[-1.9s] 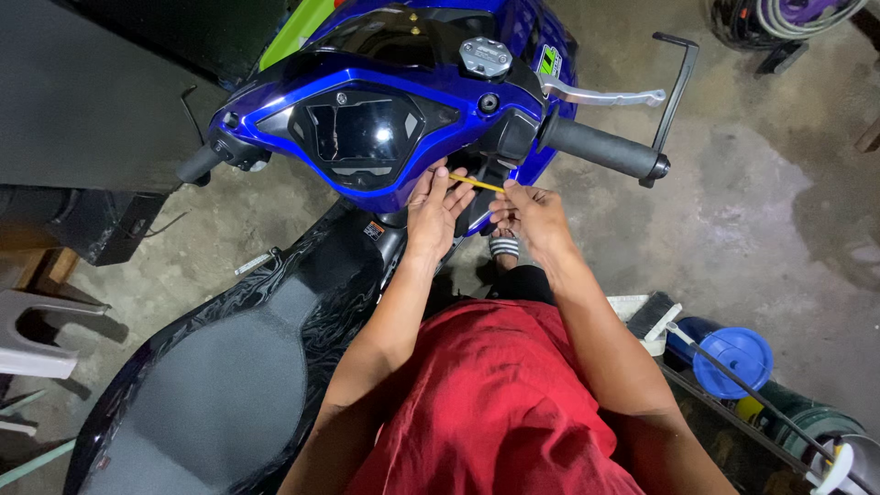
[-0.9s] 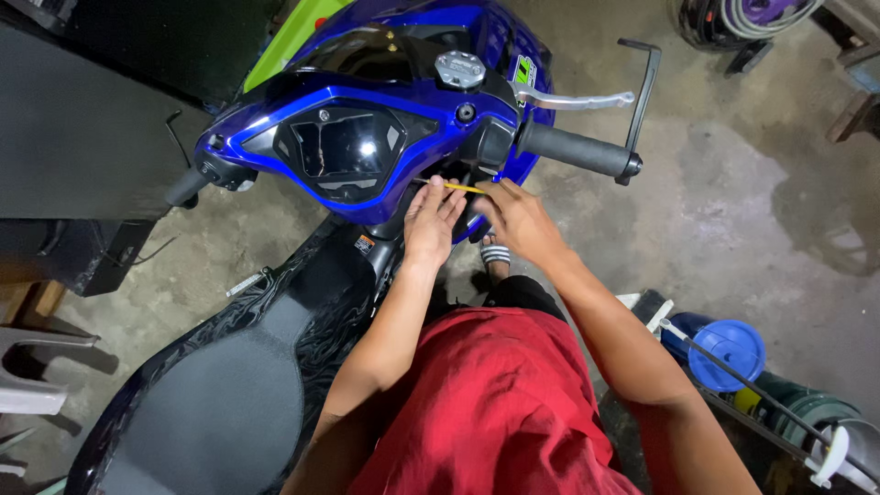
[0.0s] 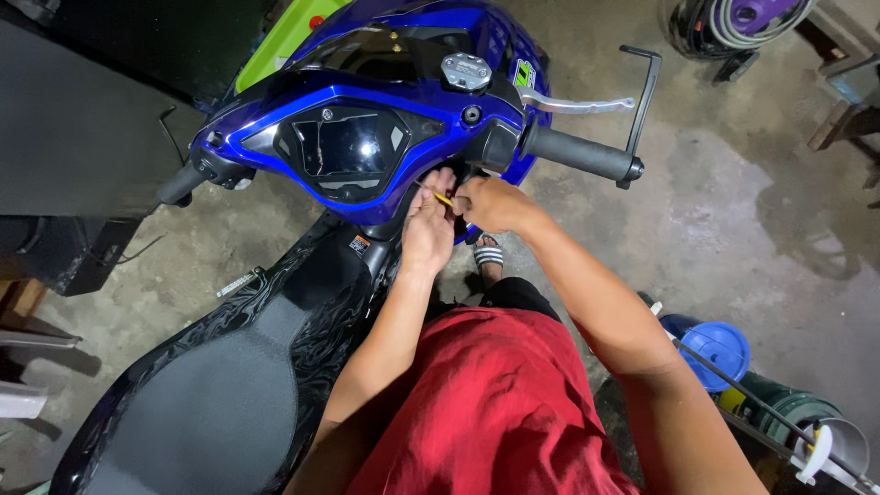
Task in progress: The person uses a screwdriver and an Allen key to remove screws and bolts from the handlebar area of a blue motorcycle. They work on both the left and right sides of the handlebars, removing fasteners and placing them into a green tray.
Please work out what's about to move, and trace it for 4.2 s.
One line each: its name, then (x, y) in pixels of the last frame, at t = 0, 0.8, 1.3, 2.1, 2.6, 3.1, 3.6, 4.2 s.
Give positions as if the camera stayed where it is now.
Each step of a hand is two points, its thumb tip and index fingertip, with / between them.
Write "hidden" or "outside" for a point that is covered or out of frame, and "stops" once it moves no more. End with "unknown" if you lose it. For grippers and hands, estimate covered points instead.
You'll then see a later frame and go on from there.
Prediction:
yellow screwdriver: (443, 198) (439, 195) (448, 196) (633, 187) (596, 294) (554, 353) (590, 321) (696, 205)
blue motorcycle handlebar with dashboard: (344, 135) (344, 135) (344, 135) (331, 150) (357, 182) (390, 177) (396, 171) (437, 193)
left hand: (423, 190)/(436, 173) (410, 190)/(420, 174) (413, 187)/(427, 176) (441, 286)/(457, 283) (492, 313)/(507, 311) (516, 321)/(511, 320) (497, 312)/(507, 300) (644, 340)/(641, 343)
right hand: (463, 214)/(462, 208) (453, 210)/(461, 206) (455, 209)/(469, 194) (617, 178)/(615, 162) (585, 295)/(591, 279) (554, 356)/(549, 343) (588, 335)/(575, 341) (779, 190)/(686, 219)

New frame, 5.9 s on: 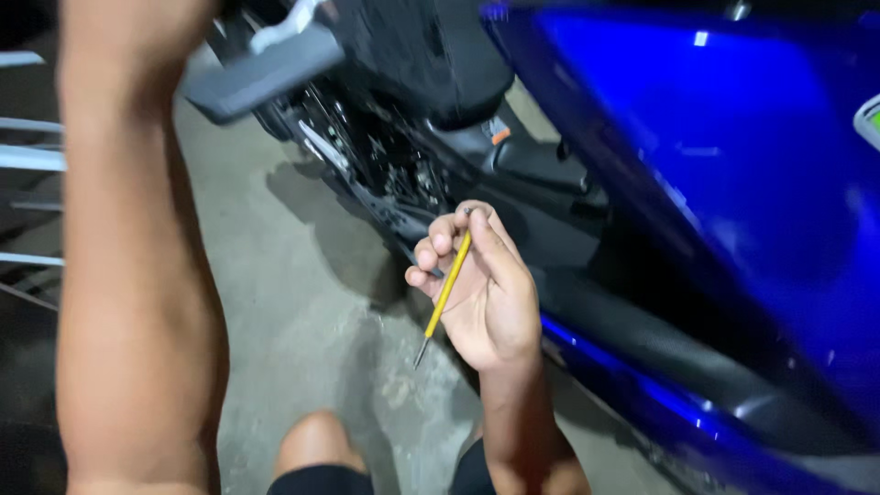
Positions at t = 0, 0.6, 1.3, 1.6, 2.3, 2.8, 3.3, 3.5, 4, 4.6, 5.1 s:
yellow screwdriver: (447, 287) (407, 131) (401, 73) hidden hidden hidden (407, 130) (365, 25) outside (382, 36) (366, 122)
blue motorcycle handlebar with dashboard: (330, 14) outside outside outside outside outside outside outside outside outside outside
left hand: outside outside outside outside outside outside outside outside (454, 65)/(466, 113) (453, 28)/(478, 63) outside
right hand: (484, 215)/(464, 225) (459, 42)/(442, 26) (476, 31)/(457, 13) (480, 82)/(462, 58) (442, 153)/(432, 144) (437, 146)/(414, 144) (398, 105)/(400, 126) (381, 6)/(395, 21) outside outside/(430, 28) (455, 105)/(445, 100)

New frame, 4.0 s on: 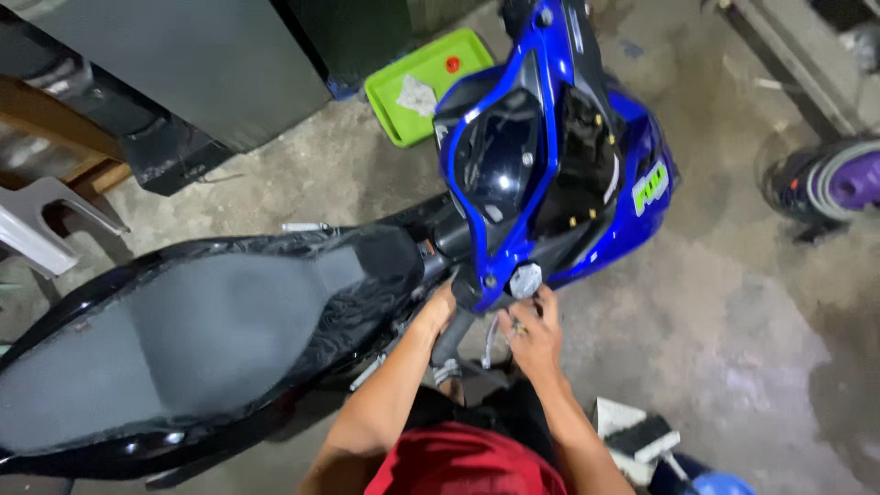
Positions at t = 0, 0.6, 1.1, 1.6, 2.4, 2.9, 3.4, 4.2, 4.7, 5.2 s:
yellow screwdriver: (518, 327) (567, 315) (502, 329) hidden hidden hidden hidden hidden hidden (530, 328)
left hand: (472, 276)/(481, 274) (469, 274)/(477, 264) (476, 279)/(483, 266) (477, 280)/(482, 267) (478, 285)/(479, 268) (474, 276)/(490, 265) (470, 273)/(487, 264) (461, 274)/(486, 267) (467, 275)/(486, 266) (483, 296)/(493, 270)
right hand: (500, 314)/(509, 304) (546, 302)/(540, 295) (499, 282)/(489, 285) (494, 268)/(482, 267) (503, 258)/(490, 256) (500, 264)/(488, 262) (495, 263)/(485, 261) (491, 267)/(483, 265) (494, 270)/(488, 268) (511, 324)/(506, 331)

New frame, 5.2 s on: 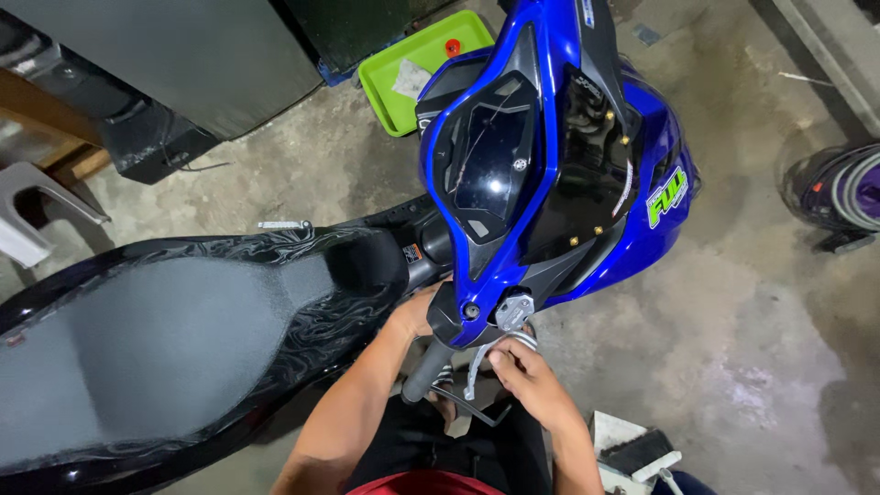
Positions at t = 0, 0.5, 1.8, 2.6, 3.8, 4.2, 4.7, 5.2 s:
yellow screwdriver: (517, 360) (503, 368) (464, 373) (677, 403) (647, 288) (632, 290) stops
blue motorcycle handlebar with dashboard: (506, 162) (516, 157) (505, 139) (487, 135) (482, 133) (468, 125) stops
left hand: (466, 318)/(478, 288) (490, 292)/(499, 280) (449, 279)/(462, 273) (507, 281)/(526, 288) (513, 282)/(523, 290) (512, 277)/(519, 283) (511, 283)/(518, 282) (517, 285)/(522, 288)
right hand: (495, 356)/(489, 362) (485, 367)/(478, 364) (460, 367)/(476, 337) (587, 373)/(579, 344) (569, 308)/(570, 299) (564, 313)/(566, 303) (560, 315)/(570, 310) (558, 310)/(573, 307)

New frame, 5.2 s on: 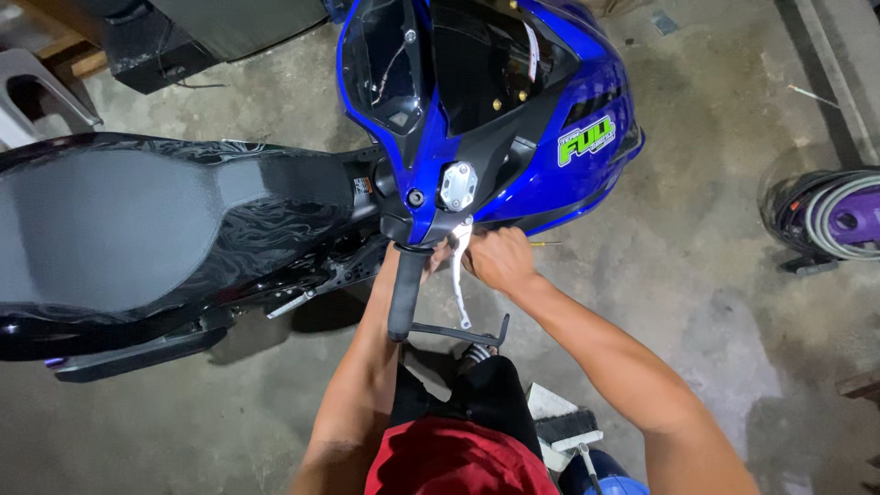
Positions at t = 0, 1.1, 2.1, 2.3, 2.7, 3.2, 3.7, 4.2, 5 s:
yellow screwdriver: (533, 243) (535, 247) (485, 267) (468, 289) (431, 295) hidden hidden hidden hidden
blue motorcycle handlebar with dashboard: (399, 52) (404, 59) (402, 60) (398, 57) (402, 50) (408, 73) (412, 75) (417, 76) (424, 78)
left hand: (427, 222)/(431, 226) (432, 206)/(441, 208) (386, 215)/(409, 217) (385, 230)/(409, 224) (419, 279)/(420, 264) (363, 276)/(364, 262) (355, 274)/(361, 263) (356, 276)/(365, 259) (351, 178)/(380, 198)
right hand: (462, 252)/(477, 253) (462, 254)/(472, 246) (468, 268)/(460, 250) (460, 277)/(444, 272) (433, 247)/(430, 250) (404, 223)/(395, 220) (400, 220)/(389, 217) (397, 241)/(382, 242) (410, 221)/(398, 216)

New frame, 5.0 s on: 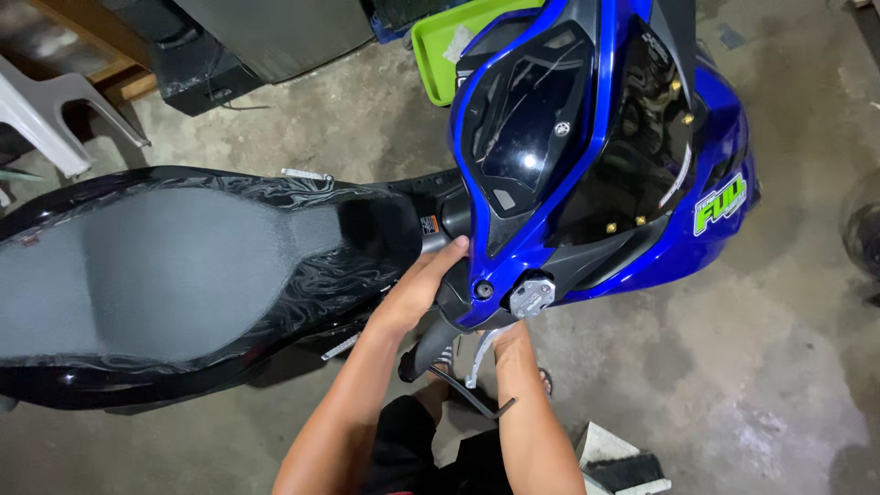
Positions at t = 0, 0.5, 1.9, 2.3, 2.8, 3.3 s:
left hand: (459, 239)/(485, 258) (445, 247)/(467, 257) (459, 264)/(481, 266) (460, 263)/(478, 269) (458, 264)/(463, 263) (458, 266)/(467, 268)
right hand: (494, 268)/(479, 262) (484, 261)/(472, 253) (478, 270)/(466, 262) (469, 272)/(458, 265) (461, 272)/(450, 265) (458, 272)/(445, 264)

